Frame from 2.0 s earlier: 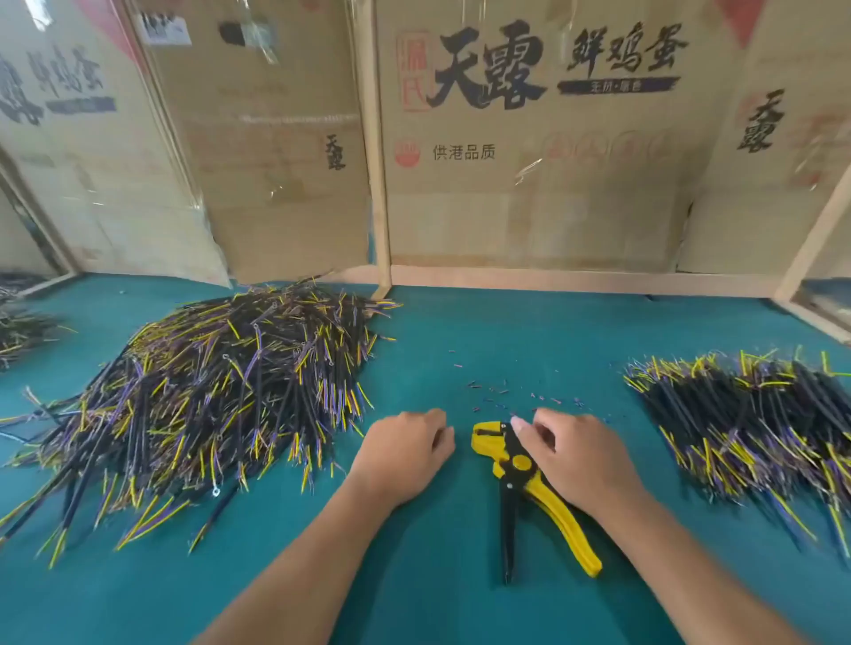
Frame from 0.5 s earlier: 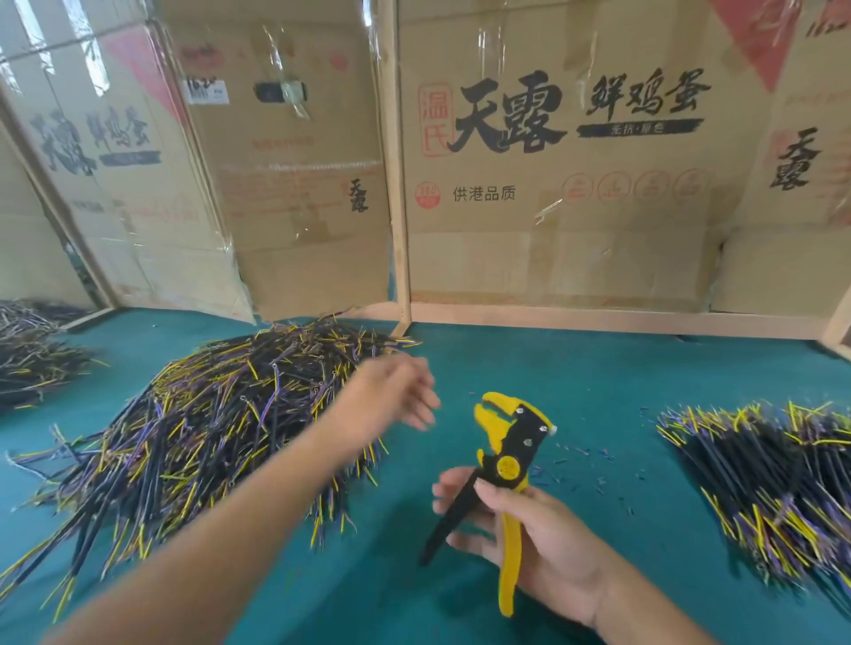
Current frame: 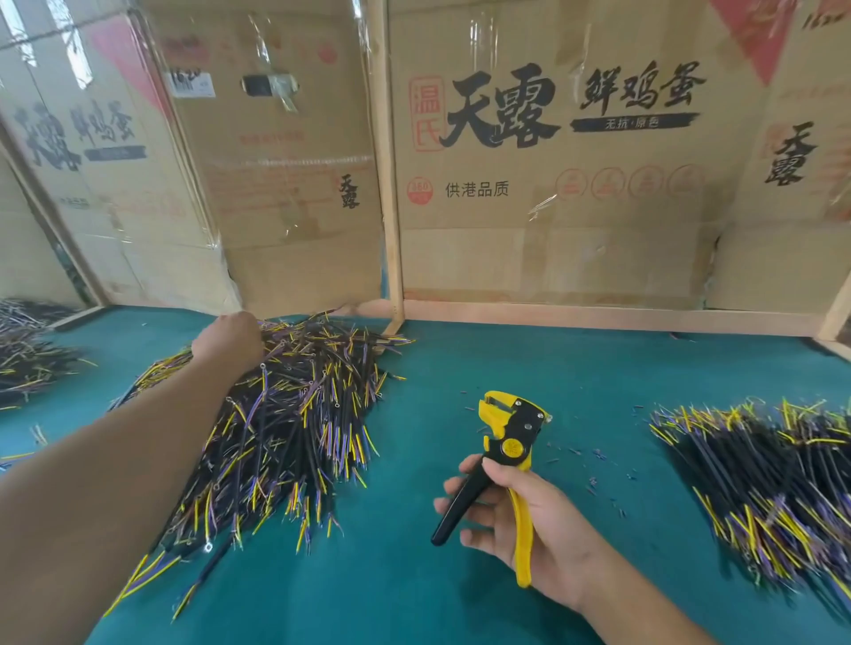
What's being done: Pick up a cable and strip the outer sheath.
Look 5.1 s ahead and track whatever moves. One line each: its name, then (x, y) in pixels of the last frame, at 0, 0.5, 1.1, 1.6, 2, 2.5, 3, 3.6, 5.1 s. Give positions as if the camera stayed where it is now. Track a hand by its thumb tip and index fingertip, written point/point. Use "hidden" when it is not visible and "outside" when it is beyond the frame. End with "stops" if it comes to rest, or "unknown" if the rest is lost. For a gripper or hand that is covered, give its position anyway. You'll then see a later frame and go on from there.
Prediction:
yellow and black wire stripper: (512, 452) (513, 444) (549, 437) (549, 437) (541, 441) (510, 461) (545, 439) (546, 439) (551, 445)
short black cable with colored wires: hidden (360, 345) (478, 456) (458, 449) (451, 447) (436, 435) (451, 445) (459, 450) (460, 457)
left hand: (243, 345)/(244, 344) (352, 322)/(357, 335) (486, 439)/(486, 424) (471, 427)/(472, 428) (461, 419)/(473, 415) (433, 403)/(443, 397) (470, 406)/(482, 414) (477, 437)/(490, 433) (494, 464)/(490, 451)
right hand: (475, 463)/(456, 471) (478, 457)/(455, 464) (502, 449)/(494, 447) (506, 455)/(498, 450) (504, 456)/(489, 456) (471, 490)/(465, 486) (503, 451)/(488, 450) (510, 443)/(488, 450) (504, 447)/(496, 455)

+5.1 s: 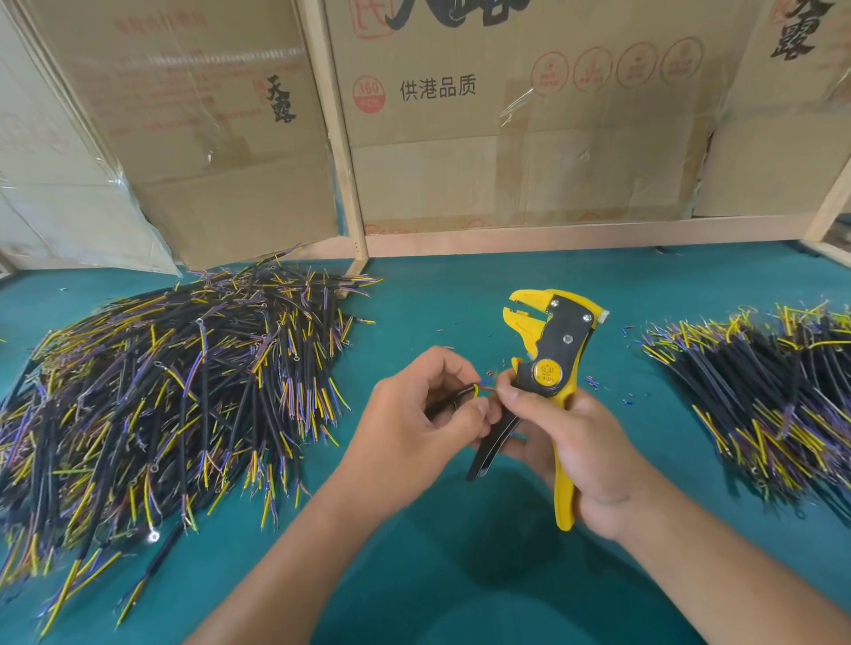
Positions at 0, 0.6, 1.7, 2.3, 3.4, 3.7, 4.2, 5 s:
yellow and black wire stripper: (547, 378) (539, 379) (530, 380) (522, 436) (531, 434) stops
short black cable with colored wires: (441, 403) (428, 391) (421, 377) (423, 379) (431, 377) (429, 378) (434, 385) (431, 395)
left hand: (482, 406)/(476, 393) (466, 384)/(465, 380) (439, 367)/(445, 380) (440, 372)/(443, 375) (440, 364)/(449, 375) (438, 374)/(443, 381) (440, 376)/(452, 381) (430, 375)/(434, 392)
right hand: (492, 387)/(484, 397) (498, 381)/(483, 406) (486, 406)/(479, 414) (470, 464)/(471, 479) (486, 456)/(496, 488) (485, 460)/(489, 492) (483, 454)/(491, 491) (487, 452)/(523, 497)

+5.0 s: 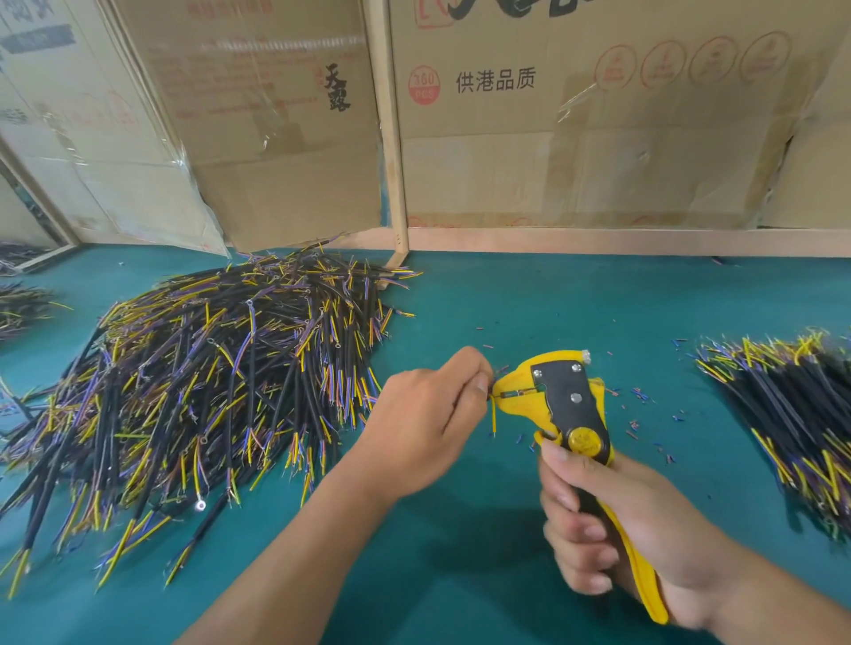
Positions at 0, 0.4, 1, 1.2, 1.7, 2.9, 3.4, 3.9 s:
yellow and black wire stripper: (584, 446) (582, 442) (583, 439) (578, 441) (587, 440) hidden hidden (590, 471)
short black cable with colored wires: (479, 394) (478, 397) (474, 399) (471, 403) (448, 390) (458, 386) (459, 414) (474, 411)
left hand: (480, 374)/(482, 391) (483, 379)/(477, 395) (487, 387)/(475, 408) (480, 391)/(471, 411) (466, 381)/(456, 411) (476, 375)/(479, 404) (471, 406)/(473, 427) (485, 403)/(485, 424)

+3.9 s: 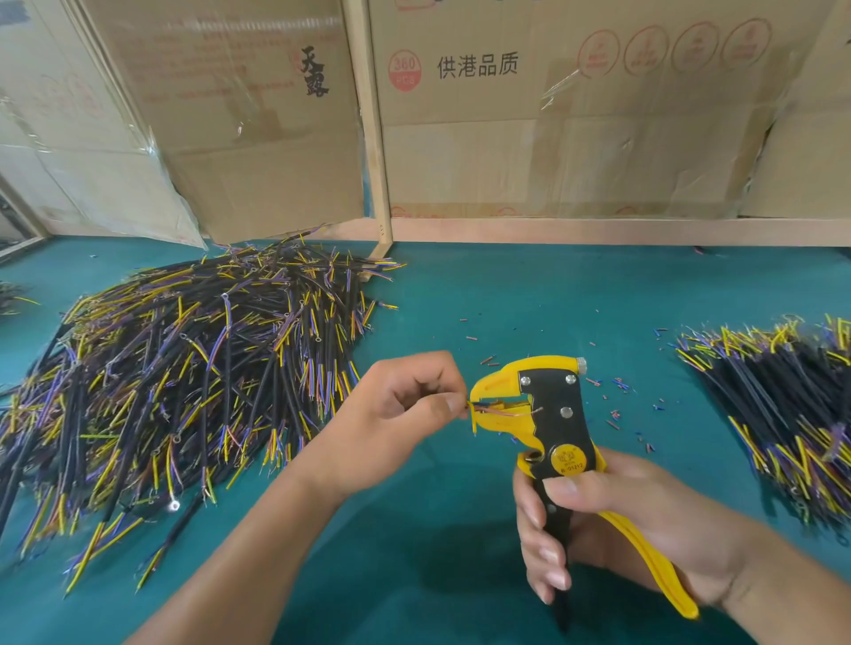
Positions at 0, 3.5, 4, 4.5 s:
yellow and black wire stripper: (568, 463) (566, 448) stops
short black cable with colored wires: (452, 404) (463, 395) (469, 386) (469, 385)
left hand: (464, 396)/(463, 418) (481, 403)/(494, 360) (474, 374)/(487, 341) (477, 374)/(490, 343)
right hand: (523, 487)/(522, 510) (531, 467)/(536, 512) unknown

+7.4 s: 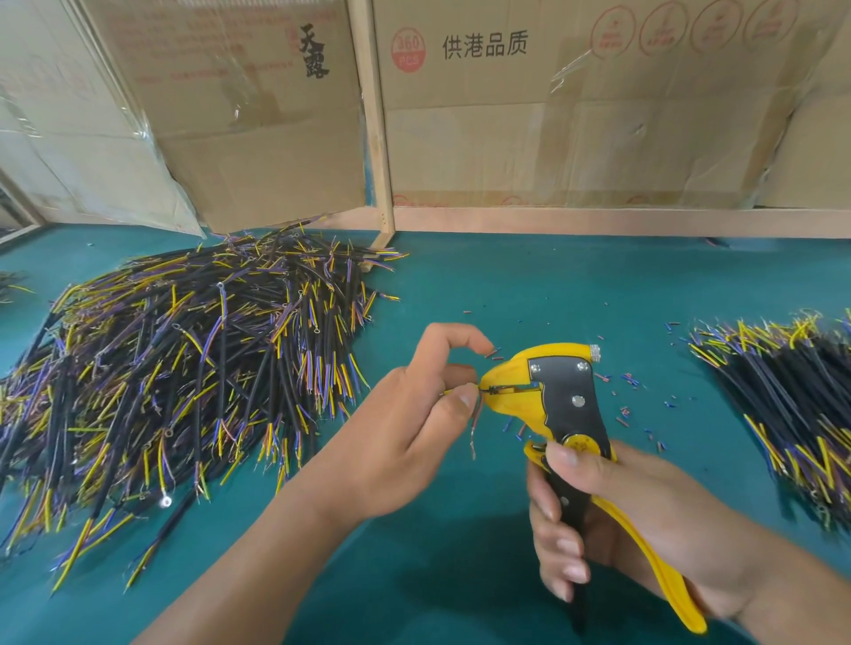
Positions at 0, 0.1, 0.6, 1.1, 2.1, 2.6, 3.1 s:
yellow and black wire stripper: (581, 451) (582, 451) (592, 431) (600, 420) (590, 429) stops
short black cable with colored wires: (459, 391) (456, 394) (462, 395) (468, 388) (449, 381) stops
left hand: (469, 380)/(488, 351) (484, 388)/(492, 352) (467, 396)/(490, 365) (481, 385)/(484, 397) (459, 369)/(454, 389) (448, 372)/(442, 391) (444, 368)/(430, 391)
right hand: (533, 406)/(538, 468) (541, 469)/(556, 524) (546, 447)/(579, 503) (555, 430)/(590, 495) (550, 440)/(574, 506) (547, 451)/(569, 508) (559, 456)/(574, 509)

